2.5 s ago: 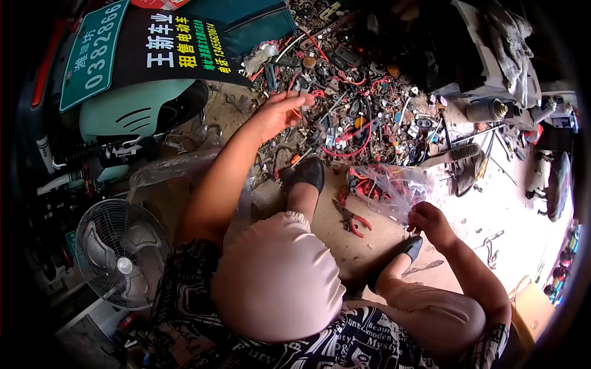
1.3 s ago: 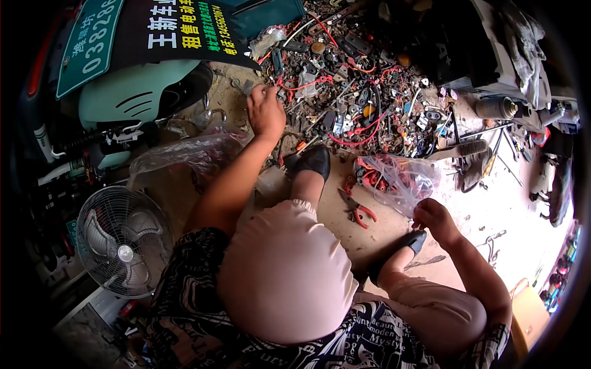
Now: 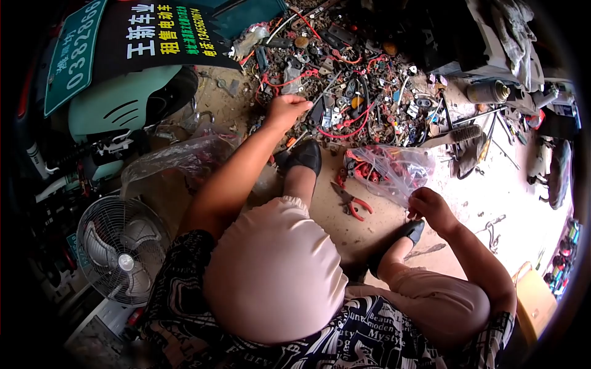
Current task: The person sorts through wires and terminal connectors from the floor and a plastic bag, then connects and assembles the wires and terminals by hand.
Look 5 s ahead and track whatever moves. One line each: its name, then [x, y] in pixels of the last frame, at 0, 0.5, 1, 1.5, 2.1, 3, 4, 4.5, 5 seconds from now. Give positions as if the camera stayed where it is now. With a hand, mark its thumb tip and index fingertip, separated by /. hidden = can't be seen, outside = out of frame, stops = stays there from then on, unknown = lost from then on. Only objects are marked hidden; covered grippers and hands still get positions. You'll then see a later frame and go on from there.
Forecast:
clear plastic bag of wires: [388, 172] [389, 172] [392, 171] [398, 170] [400, 163] [386, 172] stops
short red wire with connectors: [289, 80] [293, 80] [321, 88] [377, 167] hidden hidden hidden hidden hidden
small thin dark metal piece: hidden hidden hidden hidden hidden hidden [231, 135] [218, 109] [212, 99]
left hand: [312, 104]/[307, 102] [283, 89]/[279, 82] [316, 98]/[317, 98] [364, 169]/[366, 161] [402, 194]/[405, 188] [319, 98]/[324, 94] [241, 144]/[243, 141] [231, 106]/[230, 108] [267, 114]/[262, 106]
right hand: [412, 200]/[411, 202] [412, 200]/[411, 203] [416, 191]/[414, 195] [419, 181]/[416, 185] [405, 190]/[405, 190] [408, 196]/[408, 198] [410, 202]/[408, 207] stops

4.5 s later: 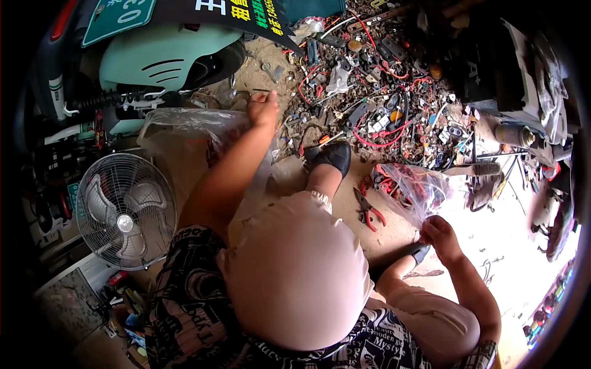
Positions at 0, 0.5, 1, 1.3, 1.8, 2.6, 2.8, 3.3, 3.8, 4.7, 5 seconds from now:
small thin dark metal piece: [262, 90] [258, 79] hidden hidden hidden hidden hidden hidden hidden hidden hidden
long orange wire: [307, 49] [307, 49] [307, 49] [307, 49] [307, 49] [333, 73] stops
crumpled clear plastic wrapper: [308, 28] [308, 28] [308, 28] [308, 28] [308, 28] [308, 28] [308, 28] [293, 34] [307, 32] [303, 39] [296, 43]
left hand: [274, 91]/[272, 93] [310, 106]/[308, 98] [275, 74]/[269, 65] [297, 62]/[288, 42] [321, 83]/[322, 79] [327, 83]/[320, 84] [309, 45]/[309, 34] [275, 55]/[274, 53] [307, 41]/[305, 31] [301, 53]/[297, 53] [285, 47]/[282, 47]

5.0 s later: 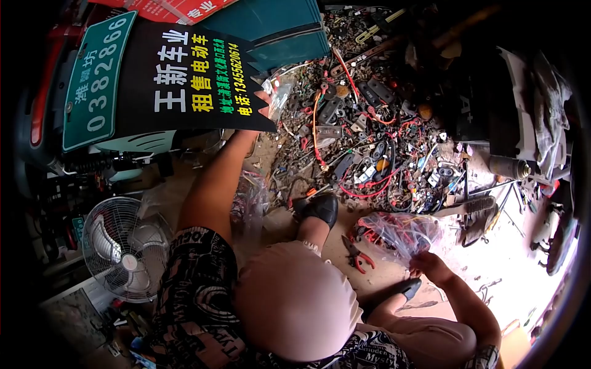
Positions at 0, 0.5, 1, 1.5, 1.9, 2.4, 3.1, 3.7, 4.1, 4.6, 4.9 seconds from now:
clear plastic bag of wires: [399, 236] [397, 236] [396, 237] [399, 237] [410, 252] [411, 271] [420, 281] [424, 284] [400, 298] [403, 304] [410, 279]
crumpled clear plastic wrapper: [279, 92] [283, 104] [287, 115] stops
white wire with terminals: [294, 67] [292, 68] [288, 68] [352, 149] [428, 256] [410, 341] [393, 341] hidden hidden hidden hidden
left hand: [268, 99]/[265, 100] [278, 79]/[277, 73] [275, 84]/[269, 83] [327, 115]/[340, 127] [375, 196]/[380, 200] [363, 260]/[363, 264] [352, 277]/[354, 276] [396, 275]/[396, 277] [388, 320]/[382, 314] [351, 254]/[353, 260] [343, 212]/[357, 203]
right hand: [413, 263]/[410, 267] [414, 262]/[412, 266] [412, 263]/[411, 267] [415, 265]/[413, 266] [418, 280]/[415, 281] [411, 291]/[408, 291] [404, 295]/[402, 295] [407, 294]/[403, 298] [385, 322]/[384, 319] [430, 326]/[431, 324] [409, 304]/[408, 304]

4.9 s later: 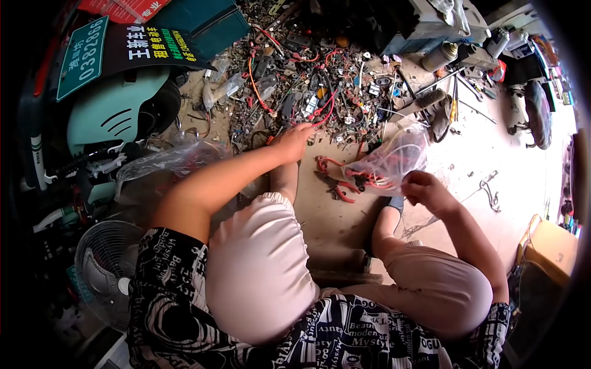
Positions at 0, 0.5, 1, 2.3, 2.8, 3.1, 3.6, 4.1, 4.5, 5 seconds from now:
clear plastic bag of wires: [390, 161] [399, 159] [393, 149] [402, 148] [436, 155] [419, 153] [414, 156] [419, 154] stops
short orange-red wire: [338, 163] [338, 163] hidden hidden [347, 164] [345, 158] [365, 188] [387, 173] [380, 174] [408, 152]
left hand: [302, 140]/[312, 128] [308, 126]/[314, 118] [324, 110]/[326, 107] [374, 151]/[380, 148] [320, 165]/[324, 158] [321, 163]/[321, 159] [334, 176]/[337, 171] [371, 155]/[372, 153] [367, 149]/[368, 148] [410, 144]/[409, 142]
right hand: [405, 188]/[405, 189] [435, 168]/[434, 166] [416, 161]/[414, 164] [424, 156]/[424, 159] [477, 165]/[479, 165] [434, 172]/[435, 174] [434, 161]/[434, 165] [435, 161]/[435, 167] [437, 157]/[436, 163] [433, 157]/[432, 161]

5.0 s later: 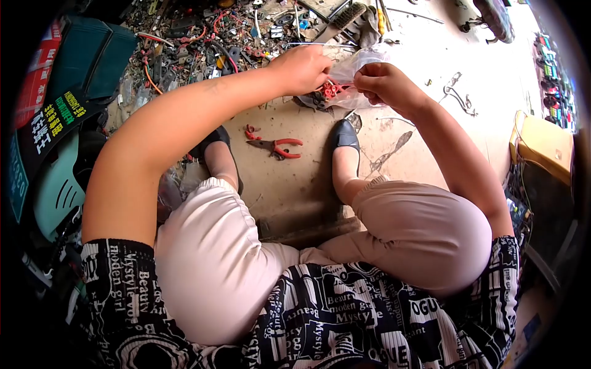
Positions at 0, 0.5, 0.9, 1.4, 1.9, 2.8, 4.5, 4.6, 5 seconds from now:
clear plastic bag of wires: [346, 79] [339, 81] [334, 84] [342, 88] stops
thick red and black cable: [232, 63] [232, 63] [232, 63] [232, 63] [212, 83] [344, 36] hidden hidden hidden
left hand: [325, 76]/[323, 73] [297, 88]/[300, 79] [246, 142]/[257, 137] [215, 115]/[215, 104] [202, 118]/[201, 113] [333, 155]/[412, 125] outside outside unknown
right hand: [356, 80]/[357, 86] [348, 93]/[352, 99] [347, 103]/[351, 101] [289, 158]/[289, 152] [258, 133]/[266, 131] [356, 26]/[342, 60] [393, 363]/[407, 322] [399, 361]/[413, 322] unknown

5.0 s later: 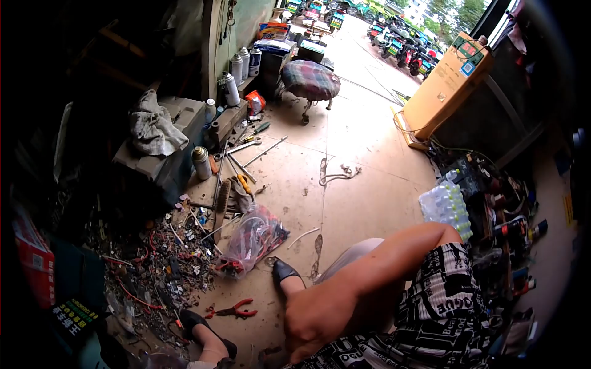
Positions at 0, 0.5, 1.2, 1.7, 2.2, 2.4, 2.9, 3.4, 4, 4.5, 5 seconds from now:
thick red and black cable: hidden hidden [170, 314] [142, 218] [133, 228] [137, 239] [153, 255] [165, 266] [169, 276] [209, 310] outside

